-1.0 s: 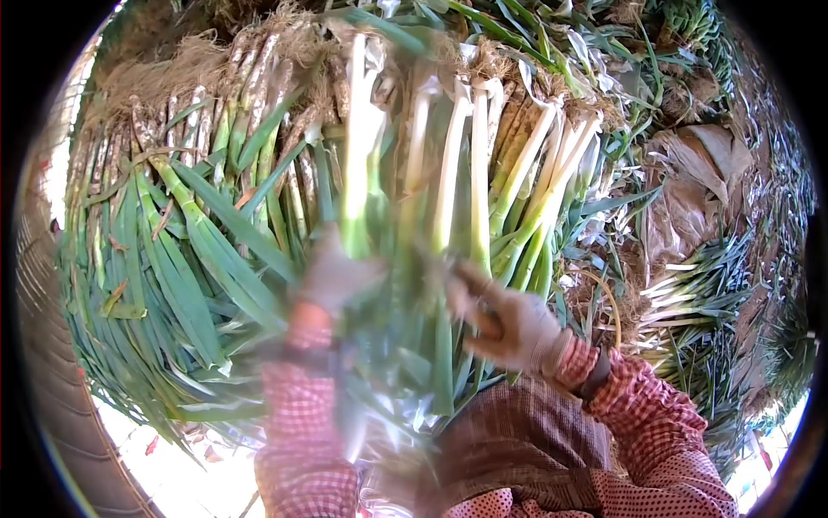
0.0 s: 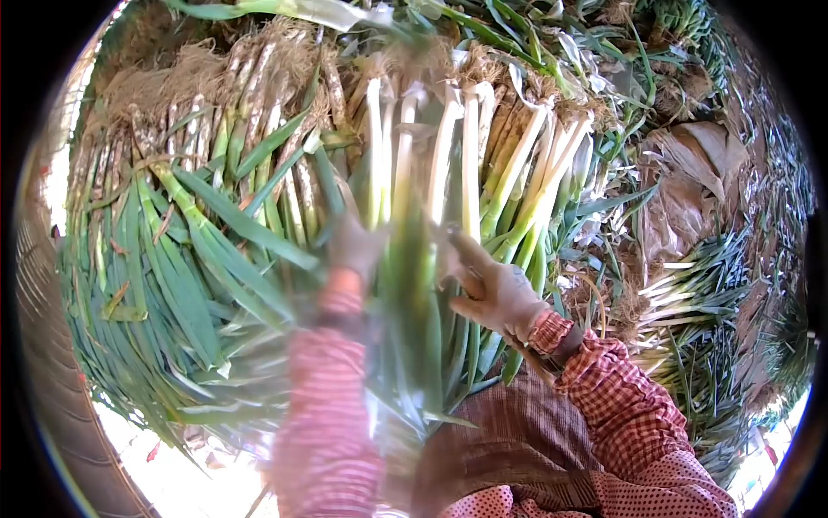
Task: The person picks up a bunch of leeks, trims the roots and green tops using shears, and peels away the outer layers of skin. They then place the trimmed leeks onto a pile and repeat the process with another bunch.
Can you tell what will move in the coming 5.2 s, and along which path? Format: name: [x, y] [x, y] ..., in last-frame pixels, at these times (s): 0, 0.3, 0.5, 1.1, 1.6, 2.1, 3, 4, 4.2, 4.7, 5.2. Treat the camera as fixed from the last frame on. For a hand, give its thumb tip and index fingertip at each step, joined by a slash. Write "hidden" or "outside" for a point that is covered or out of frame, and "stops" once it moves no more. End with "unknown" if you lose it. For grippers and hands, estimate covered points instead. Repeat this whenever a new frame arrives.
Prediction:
metal shears: [453, 256] [442, 227] [447, 242] [459, 221] [432, 162] [419, 225] [422, 197] [475, 167] [482, 155] [487, 181] [492, 231]
large bunch of peeled leeks: [408, 246] [414, 250] [426, 252] [440, 253] [423, 246] [423, 246] [423, 246] [444, 236] [445, 238] [453, 248] [469, 244]
left hand: [379, 219]/[345, 204] [403, 258]/[372, 238] [465, 287]/[427, 265] [461, 245]/[440, 240] [403, 218]/[395, 208] [398, 216]/[386, 213] [375, 227]/[369, 224] [422, 230]/[398, 234] [419, 231]/[410, 230] [465, 254]/[408, 224] [480, 272]/[417, 241]
right hand: [460, 298]/[460, 233] [460, 269]/[458, 212] [472, 297]/[464, 232] [486, 267]/[469, 219] [440, 197]/[438, 161] [444, 274]/[442, 226] [439, 249]/[437, 198] [477, 200]/[484, 164] [485, 197]/[488, 150] [495, 230]/[501, 177] [509, 290]/[513, 222]

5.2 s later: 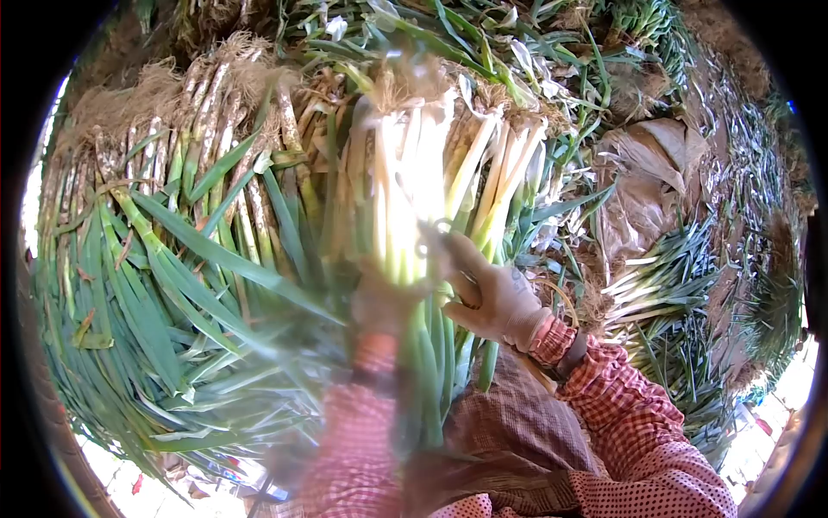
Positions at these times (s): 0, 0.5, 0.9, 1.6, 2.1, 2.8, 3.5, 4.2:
metal shears: [437, 243] [433, 235] [454, 207] [498, 198] [528, 208] hidden hidden hidden
large bunch of peeled leeks: [408, 259] [398, 259] [407, 257] [424, 253] [437, 249] [431, 238] [410, 239] [390, 223]
small bunch of peeled leeks: [489, 233] [489, 233] [489, 233] [489, 233] [489, 233] [494, 236] [514, 229] [441, 239]
left hand: [430, 285]/[366, 258] [396, 277]/[379, 258] [382, 273]/[370, 260] [389, 268]/[360, 254] [397, 266]/[345, 255] [392, 261]/[337, 254] [385, 262]/[355, 251] [359, 267]/[351, 249]
right hand: [458, 302]/[459, 233] [451, 305]/[454, 232] [457, 259]/[471, 201] [483, 238]/[515, 189] [513, 242]/[532, 208] [499, 196]/[513, 196] [556, 213]/[496, 193] [456, 197]/[442, 193]

